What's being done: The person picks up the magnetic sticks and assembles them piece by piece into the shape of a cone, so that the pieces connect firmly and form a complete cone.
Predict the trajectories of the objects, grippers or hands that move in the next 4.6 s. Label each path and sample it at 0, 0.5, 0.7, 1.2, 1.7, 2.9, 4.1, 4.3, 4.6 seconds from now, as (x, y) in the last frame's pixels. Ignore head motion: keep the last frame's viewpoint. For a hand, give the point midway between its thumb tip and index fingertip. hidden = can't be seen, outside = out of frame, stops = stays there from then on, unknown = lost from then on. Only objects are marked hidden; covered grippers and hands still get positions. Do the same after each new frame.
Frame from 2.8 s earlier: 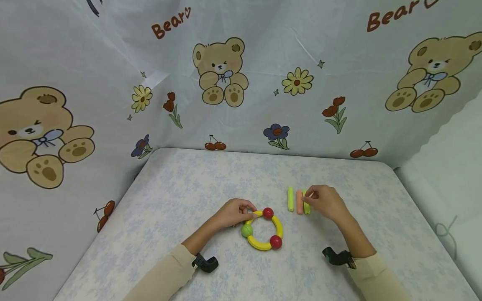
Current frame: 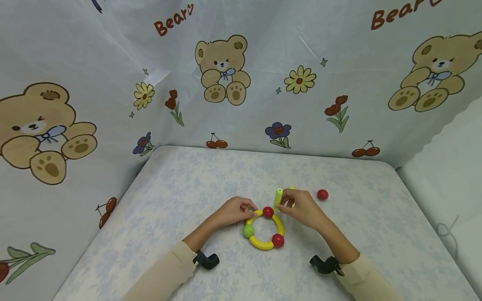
light green magnetic stick: (278, 198) (271, 201) (271, 201) (271, 201) (271, 201) (272, 200) (281, 208) (281, 209) (281, 212)
left hand: (261, 215) (261, 215) (261, 215) (261, 218) (257, 224) (255, 222) (254, 208) stops
right hand: (280, 207) (274, 208) (274, 207) (274, 211) (274, 215) (275, 214) (283, 219) stops

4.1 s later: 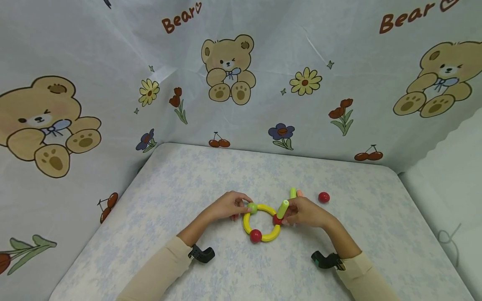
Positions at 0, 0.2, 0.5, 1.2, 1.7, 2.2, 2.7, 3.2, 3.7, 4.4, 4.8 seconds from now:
light green magnetic stick: (282, 209) (283, 211) (283, 213) (283, 216) (282, 222) stops
pink magnetic stick: (300, 193) (300, 193) (300, 193) (300, 193) (300, 193) (300, 193) (300, 193) (301, 202) (301, 202) (290, 191) (280, 190)
left hand: (256, 208) (257, 207) (254, 209) (249, 220) (256, 210) stops
right hand: (285, 220) (285, 221) (285, 222) (283, 219) (289, 223) (292, 212) (307, 194) (306, 202) (305, 204) (295, 191) (285, 192)

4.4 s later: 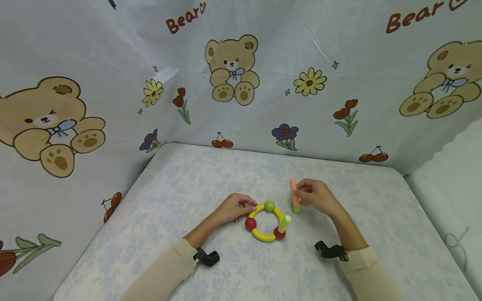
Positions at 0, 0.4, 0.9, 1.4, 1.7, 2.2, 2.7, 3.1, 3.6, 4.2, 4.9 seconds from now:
light green magnetic stick: (285, 224) (285, 224) (285, 224) (285, 224) (285, 224) (285, 224) (285, 225) (284, 226) (276, 227) (261, 223) (256, 221)
pink magnetic stick: (294, 193) (285, 191) (276, 193) (274, 195) (274, 195) (273, 196) (273, 196) (274, 197) (278, 198) (281, 201) (281, 203)
left hand: (260, 209) (260, 209) (261, 208) (261, 209) (261, 208) (261, 209) (261, 216) (260, 216) (257, 212) (256, 204) (246, 219)
right hand: (298, 192) (289, 193) (280, 194) (279, 196) (278, 197) (277, 198) (277, 207) (277, 208) (282, 210) (283, 214) (283, 215)

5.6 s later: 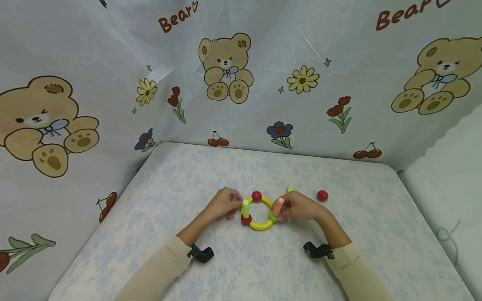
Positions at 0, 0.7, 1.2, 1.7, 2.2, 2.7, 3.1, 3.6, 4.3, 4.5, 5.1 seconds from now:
pink magnetic stick: (278, 207) (278, 216) stops
light green magnetic stick: (291, 189) (291, 189) (291, 197) (291, 197) (285, 193) (281, 186) (275, 185) (269, 188) stops
right hand: (279, 218) (282, 222) (297, 195) (295, 201) (290, 196) (284, 188) (277, 189) (273, 194) (279, 191) (290, 186) (319, 181)

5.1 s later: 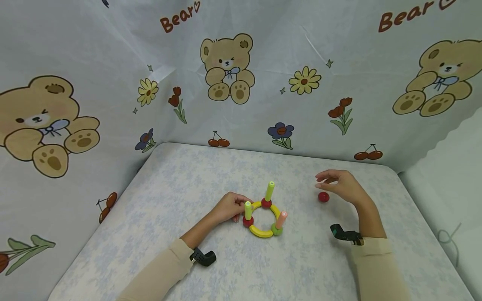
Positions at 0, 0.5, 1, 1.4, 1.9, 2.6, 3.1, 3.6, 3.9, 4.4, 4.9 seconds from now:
red magnetic ball: (323, 196) (323, 197) (320, 199) (314, 193) (303, 185) (286, 178) (276, 179) (273, 180) (273, 180) (271, 182) (269, 189)
right hand: (320, 182) (324, 194) (323, 199) (316, 193) (305, 185) (289, 178) (279, 179) (277, 180) (278, 180) (275, 182) (273, 189)

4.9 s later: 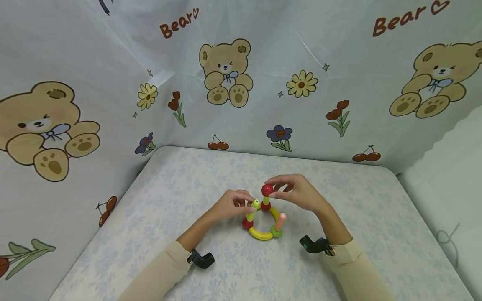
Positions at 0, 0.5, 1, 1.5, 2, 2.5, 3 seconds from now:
red magnetic ball: (267, 191) (265, 195) (263, 197) (263, 197) (264, 197) (264, 198) (266, 201)
left hand: (258, 208) (261, 209) (261, 207) (259, 196) (264, 198) (265, 198) (267, 201)
right hand: (272, 191) (270, 196) (269, 196) (288, 208) (285, 220) (277, 216) (274, 213)

